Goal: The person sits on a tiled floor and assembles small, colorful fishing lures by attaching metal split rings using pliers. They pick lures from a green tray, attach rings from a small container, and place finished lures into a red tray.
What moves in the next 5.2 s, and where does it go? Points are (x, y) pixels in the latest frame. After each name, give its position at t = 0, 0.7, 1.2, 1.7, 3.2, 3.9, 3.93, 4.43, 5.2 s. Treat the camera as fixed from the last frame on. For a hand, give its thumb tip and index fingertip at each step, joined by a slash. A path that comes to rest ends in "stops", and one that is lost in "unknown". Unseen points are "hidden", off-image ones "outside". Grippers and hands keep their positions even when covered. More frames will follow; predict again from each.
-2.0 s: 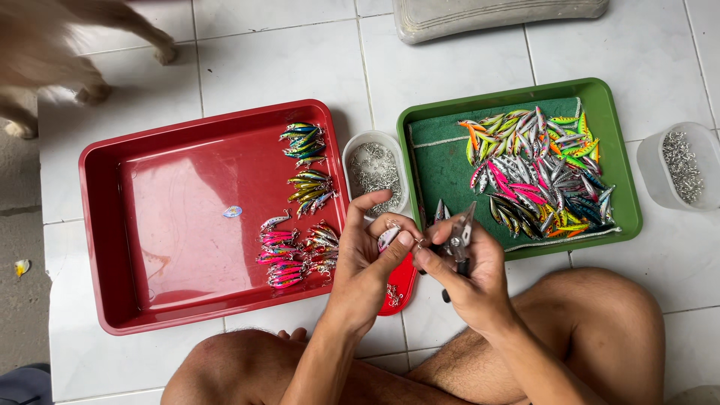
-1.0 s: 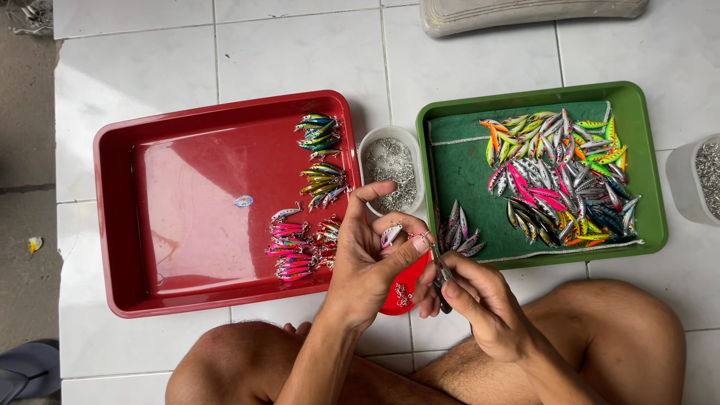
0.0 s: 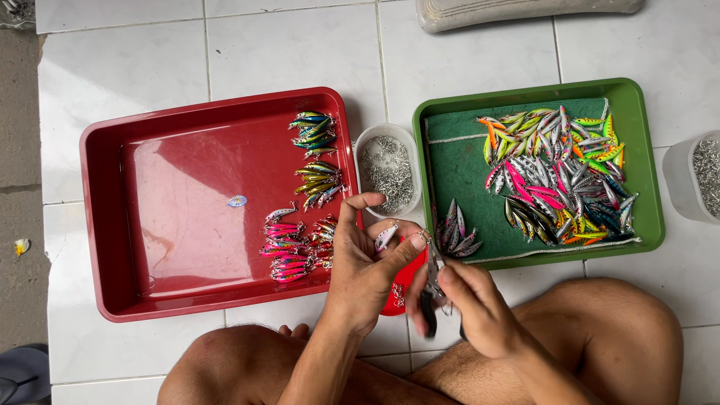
metal pliers with black handles: (436, 281) (437, 275) (434, 278) (436, 281) (459, 248) (429, 250) (429, 250) (430, 251) (439, 257)
white spotted fishing lure: (385, 236) (388, 238) (393, 240) (397, 243) (407, 231) (408, 223) (408, 224) stops
left hand: (420, 240)/(384, 210) (420, 240)/(385, 214) (423, 242)/(394, 215) (426, 245)/(401, 213) (407, 239)/(407, 251) (416, 239)/(418, 229) (416, 239)/(417, 230) (416, 239)/(417, 231) (418, 241)/(420, 237)
right hand: (442, 271)/(416, 306) (443, 273)/(422, 295) (440, 274)/(413, 302) (442, 278)/(413, 305) (462, 237)/(436, 256) (431, 255)/(422, 280) (431, 256)/(423, 281) (431, 255)/(425, 281) (441, 256)/(454, 294)

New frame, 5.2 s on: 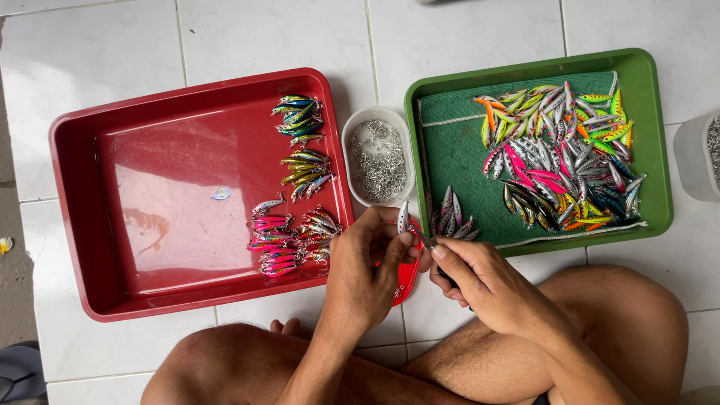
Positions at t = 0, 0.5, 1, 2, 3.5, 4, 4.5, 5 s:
metal pliers with black handles: (432, 249) (446, 274) (423, 246) (420, 242) (415, 244) (419, 230) stops
white spotted fishing lure: (403, 218) (405, 219) (403, 219) (406, 216) (403, 220) (247, 205) hidden hidden
left hand: (409, 234)/(410, 230) (407, 236)/(407, 237) (401, 234)/(395, 250) (402, 230)/(402, 237) (400, 234)/(403, 236) (243, 196)/(244, 199) (219, 195)/(241, 198) (234, 183)/(254, 182)
right hand: (433, 248)/(448, 287) (436, 251)/(423, 287) (424, 256)/(427, 267) (420, 253)/(422, 268) (417, 251)/(410, 274) (419, 238)/(404, 254) stops

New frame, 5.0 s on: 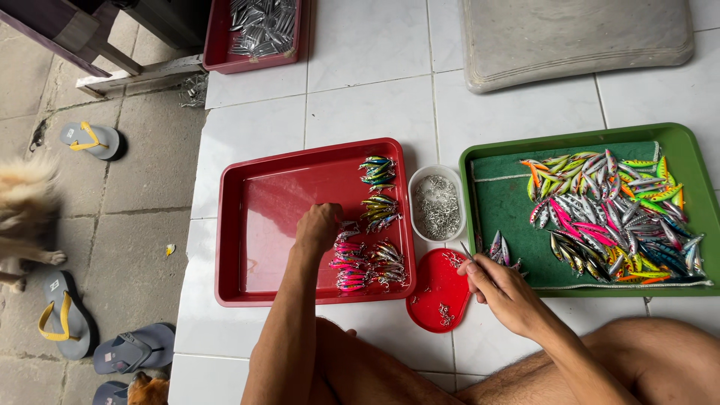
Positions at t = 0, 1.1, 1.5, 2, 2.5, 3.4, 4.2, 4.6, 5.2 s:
metal pliers with black handles: (470, 256) (472, 263) (474, 264) (512, 247) (528, 240) (520, 255) (479, 327) (486, 327) (502, 319)
white spotted fishing lure: hidden hidden hidden hidden hidden (406, 244) (400, 224) (407, 227) (425, 278)
left hand: (329, 219)/(343, 220) (339, 230)/(353, 224) (350, 226)/(347, 223) (349, 231)/(353, 219) (354, 231)/(359, 217) (420, 252)/(430, 241) (401, 224)/(413, 226) (407, 231)/(417, 234) (441, 294)/(446, 290)
right hand: (471, 266)/(461, 281) (467, 268)/(466, 286) (470, 265)/(466, 283) (511, 244)/(493, 253) (519, 251)/(520, 246) (498, 271)/(509, 244) (478, 345)/(475, 319) (482, 347)/(472, 320) (515, 342)/(486, 319)

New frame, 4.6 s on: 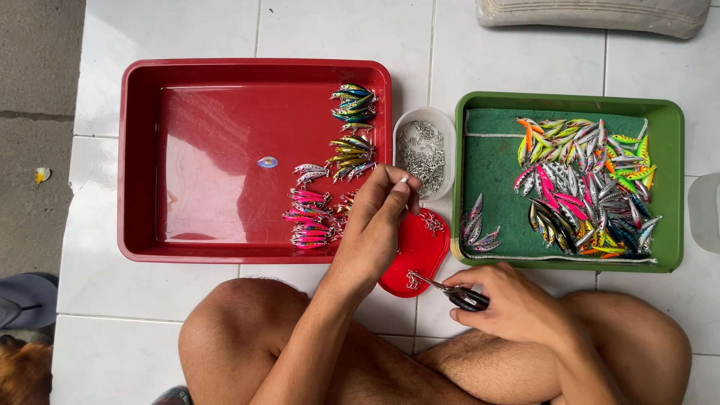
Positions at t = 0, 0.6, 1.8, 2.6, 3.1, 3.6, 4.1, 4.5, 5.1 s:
metal pliers with black handles: (459, 295) (499, 297) (486, 255) (486, 246) (487, 240) (485, 238) (478, 243) stops
white spotted fishing lure: (404, 180) (424, 248) (416, 235) (433, 233) (450, 246) (434, 243) (439, 247) (442, 248) (453, 253)
left hand: (404, 185)/(417, 191) (442, 268)/(448, 264) (437, 252)/(438, 222) (442, 249)/(449, 222) (448, 252)/(460, 227) (422, 246)/(442, 221) (421, 258)/(444, 229) (426, 251)/(446, 228) (439, 248)/(467, 227)
right hand: (453, 315)/(443, 286) (513, 324)/(478, 294) (462, 279)/(466, 243) (459, 255)/(472, 236) (459, 248)/(474, 234) (460, 245)/(472, 231) (455, 251)/(462, 229) (453, 253)/(457, 229) (454, 253)/(456, 236)

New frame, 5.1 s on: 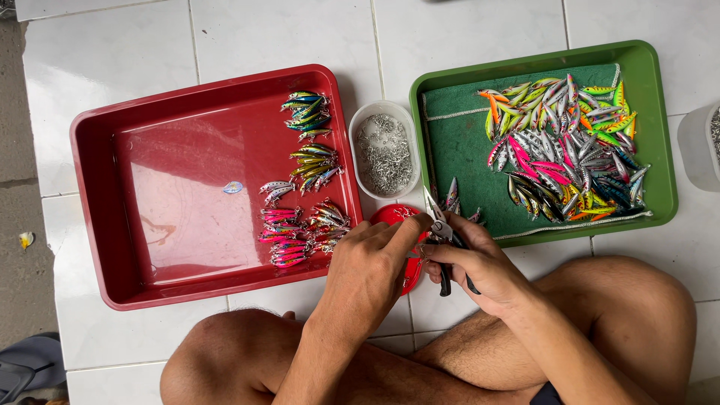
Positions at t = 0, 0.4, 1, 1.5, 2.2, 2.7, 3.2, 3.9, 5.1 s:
metal pliers with black handles: (444, 236) (444, 233) (435, 255) (445, 241) (457, 232) (468, 244) (477, 265) (477, 257) (472, 238)
white spotted fishing lure: (414, 253) (402, 251) (385, 248) (384, 251) (395, 240) (395, 243) (401, 247) (400, 244) (393, 244)
small metal split ring: hidden hidden hidden (411, 260) (420, 249) (427, 248) (434, 253) (438, 246) (434, 251)
left hand: (401, 250)/(423, 224) (394, 243)/(417, 221) (392, 261)/(396, 217) (396, 266)/(390, 218) (416, 253)/(411, 216) (417, 247)/(413, 218) (436, 245)/(437, 237) (435, 249)/(435, 235) (420, 244)/(425, 227)
right hand: (422, 249)/(422, 231) (420, 247)/(426, 230) (418, 270)/(419, 252) (416, 261)/(420, 244) (423, 254)/(434, 233) (434, 245)/(446, 231) (435, 248)/(446, 244) (446, 244)/(454, 236) (440, 243)/(447, 227)

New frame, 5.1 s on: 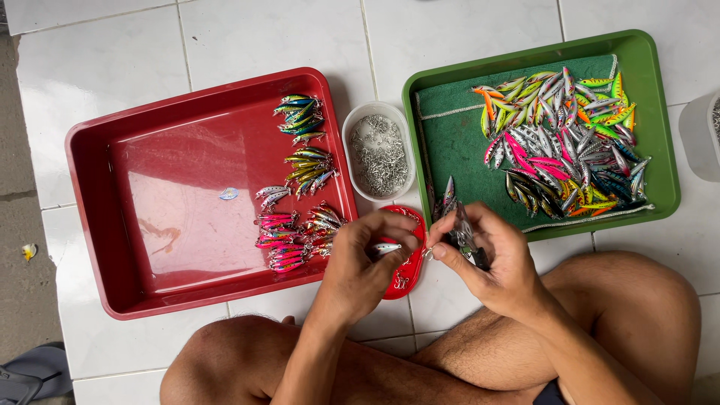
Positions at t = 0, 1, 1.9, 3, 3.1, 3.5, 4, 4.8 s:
metal pliers with black handles: (466, 239) (427, 263) (431, 275) (421, 269) (421, 269) (424, 269) (427, 252) (424, 249)
white spotted fishing lure: (386, 247) (368, 232) (368, 230) (368, 230) (368, 231) (370, 230) (382, 223) hidden
small metal split ring: (428, 253) (406, 226) (406, 224) (407, 228) (407, 228) (408, 227) hidden hidden
left hand: (413, 247)/(417, 229) (405, 231)/(406, 227) (405, 230)/(405, 227) (408, 235)/(406, 236) (408, 233)/(406, 236) (407, 231)/(408, 226) (393, 217)/(399, 224) (386, 219)/(392, 228)
right hand: (434, 245)/(440, 229) (434, 275)/(410, 272) (440, 259)/(408, 276) (434, 271)/(398, 272) (433, 270)/(399, 275) (434, 263)/(404, 277) (430, 249)/(427, 276) (427, 251)/(427, 276)

